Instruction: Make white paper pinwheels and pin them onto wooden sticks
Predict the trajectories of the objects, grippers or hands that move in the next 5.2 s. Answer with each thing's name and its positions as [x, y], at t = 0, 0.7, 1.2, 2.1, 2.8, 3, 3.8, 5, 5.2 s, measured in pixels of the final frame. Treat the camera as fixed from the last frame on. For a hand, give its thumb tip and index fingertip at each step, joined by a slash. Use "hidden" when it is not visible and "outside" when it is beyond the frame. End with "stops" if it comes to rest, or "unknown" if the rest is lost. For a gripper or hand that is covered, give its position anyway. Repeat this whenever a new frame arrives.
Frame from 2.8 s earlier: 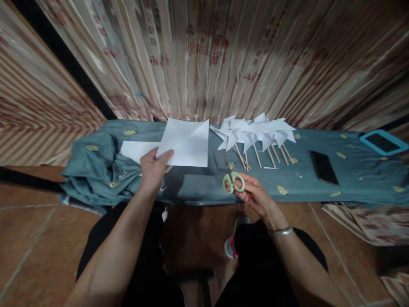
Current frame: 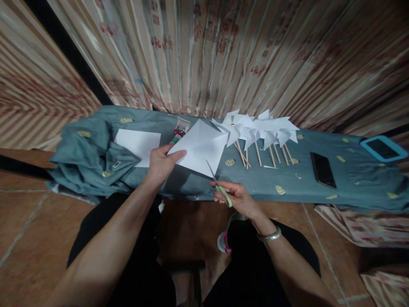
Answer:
creased white paper square: [200, 147] [203, 149] [204, 149] [204, 150] [204, 150] [204, 150] [207, 180] [197, 146] [190, 140]
green-handled scissors: [218, 185] [219, 184] [219, 184] [220, 186] [219, 185] [219, 185] [247, 169] [227, 155] [218, 171]
left hand: [187, 152]/[183, 149] [192, 156]/[188, 153] [194, 158]/[190, 155] [195, 159]/[191, 156] [194, 160]/[191, 156] [195, 160]/[191, 156] [195, 178]/[194, 172] [201, 159]/[193, 150] [193, 152]/[187, 147]
right hand: [214, 196]/[209, 185] [214, 195]/[211, 189] [215, 194]/[212, 191] [215, 194]/[210, 186] [213, 193]/[211, 186] [212, 193]/[211, 187] [231, 180]/[238, 160] [213, 161]/[217, 156] [208, 173]/[206, 171]

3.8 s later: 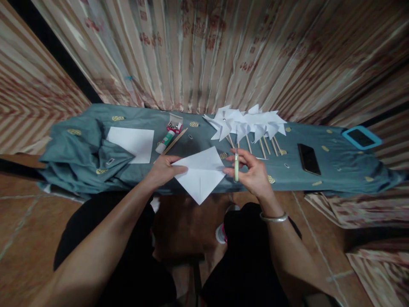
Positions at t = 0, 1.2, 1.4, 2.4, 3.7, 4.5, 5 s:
creased white paper square: [201, 172] [190, 140] [182, 134] [185, 135] [182, 134] [186, 137] [188, 140]
green-handled scissors: [237, 159] [219, 147] [210, 162] [197, 183] [196, 182] [197, 179] [198, 178]
left hand: [189, 170]/[188, 165] [194, 152]/[186, 144] [186, 146]/[180, 141] [187, 147]/[181, 142] [182, 145]/[179, 143] [187, 150]/[182, 147] [190, 152]/[184, 147]
right hand: [223, 170]/[229, 152] [205, 153]/[209, 149] [201, 164]/[199, 163] [188, 190]/[187, 187] [186, 192]/[187, 186] [189, 186]/[188, 183] [189, 186]/[188, 181]

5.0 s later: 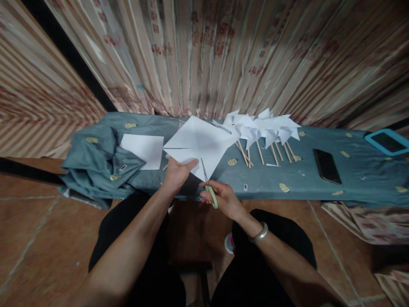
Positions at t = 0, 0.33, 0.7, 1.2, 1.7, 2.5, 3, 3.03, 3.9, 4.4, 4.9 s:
creased white paper square: [199, 147] [201, 148] [202, 149] [202, 150] [201, 150] [200, 151] [192, 147] [191, 147] [215, 184] [218, 167] [213, 140]
green-handled scissors: [208, 185] [209, 184] [209, 183] [210, 182] [209, 182] [209, 183] [213, 192] [214, 193] [246, 173] [253, 163] [252, 147]
left hand: [200, 159]/[195, 154] [201, 161]/[195, 154] [202, 162]/[196, 154] [203, 163]/[196, 155] [203, 163]/[197, 155] [202, 163]/[195, 155] [193, 158]/[186, 152] [192, 159]/[185, 153] [202, 192]/[203, 190] [202, 175]/[203, 172] [221, 153]/[214, 146]
right hand: [199, 194]/[198, 188] [199, 193]/[198, 187] [200, 191]/[200, 187] [201, 190]/[201, 187] [200, 190]/[200, 186] [199, 190]/[200, 189] [206, 203]/[205, 198] [207, 204]/[206, 199] [236, 179]/[234, 175] [241, 167]/[243, 162] [237, 147]/[240, 145]

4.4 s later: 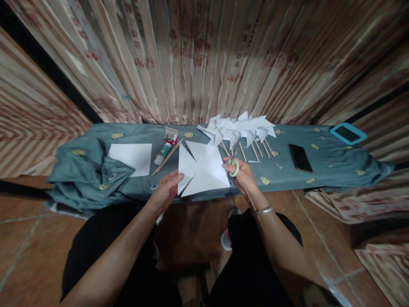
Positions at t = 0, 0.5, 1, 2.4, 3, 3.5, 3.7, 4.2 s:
creased white paper square: [202, 168] [195, 144] [183, 136] [183, 140] [185, 142] [187, 142] stops
green-handled scissors: [233, 161] [230, 147] [207, 174] [203, 174] stops
left hand: [186, 175]/[189, 174] [203, 155]/[197, 149] [190, 148]/[180, 137] [188, 151]/[180, 142] [190, 154]/[182, 144] [191, 155]/[185, 147] [191, 155]/[186, 146] [192, 157]/[188, 149]
right hand: [222, 166]/[225, 161] [217, 148]/[220, 147] [205, 179]/[198, 181] [199, 184]/[196, 182] stops

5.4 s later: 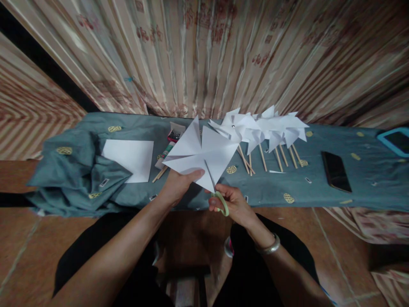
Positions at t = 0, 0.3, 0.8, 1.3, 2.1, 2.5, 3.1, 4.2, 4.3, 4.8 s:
creased white paper square: [203, 153] [204, 154] [203, 157] [190, 150] [213, 179] [218, 161] [205, 157] [197, 142] stops
green-handled scissors: [216, 191] [216, 190] [215, 190] [223, 200] [251, 174] [250, 168] [230, 170] [210, 192] stops
left hand: [204, 170]/[200, 158] [206, 171]/[200, 161] [205, 171]/[201, 160] [193, 161]/[188, 148] [212, 193]/[210, 180] [199, 171]/[206, 169] [207, 172]/[203, 165] [199, 161]/[196, 157] [199, 161]/[195, 157] [198, 160]/[193, 155]
right hand: [206, 203]/[212, 202] [206, 203]/[214, 203] [204, 203]/[214, 203] [218, 215]/[214, 208] [236, 186]/[239, 174] [233, 175]/[239, 167] [214, 179]/[219, 171] [200, 203]/[203, 201] stops

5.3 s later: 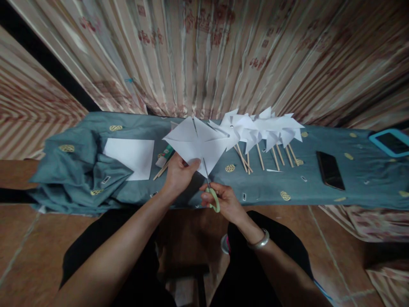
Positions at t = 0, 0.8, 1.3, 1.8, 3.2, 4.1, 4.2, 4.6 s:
creased white paper square: [198, 143] [202, 147] [204, 148] [204, 149] [192, 154] [197, 169] [197, 169] [194, 172]
green-handled scissors: [210, 187] [211, 185] [212, 185] [212, 184] [208, 199] [238, 176] [238, 176] [230, 171]
left hand: [201, 160]/[197, 156] [203, 165]/[199, 162] [204, 167]/[200, 163] [204, 167]/[200, 164] [198, 166]/[192, 162] [199, 184]/[194, 180] [196, 186]/[192, 182] [184, 202]/[182, 195]
right hand: [199, 197]/[201, 193] [199, 195]/[202, 191] [200, 193]/[203, 190] [200, 193]/[203, 190] [199, 214]/[206, 209] [239, 180]/[244, 175] [240, 180]/[244, 176] [232, 175]/[234, 176]

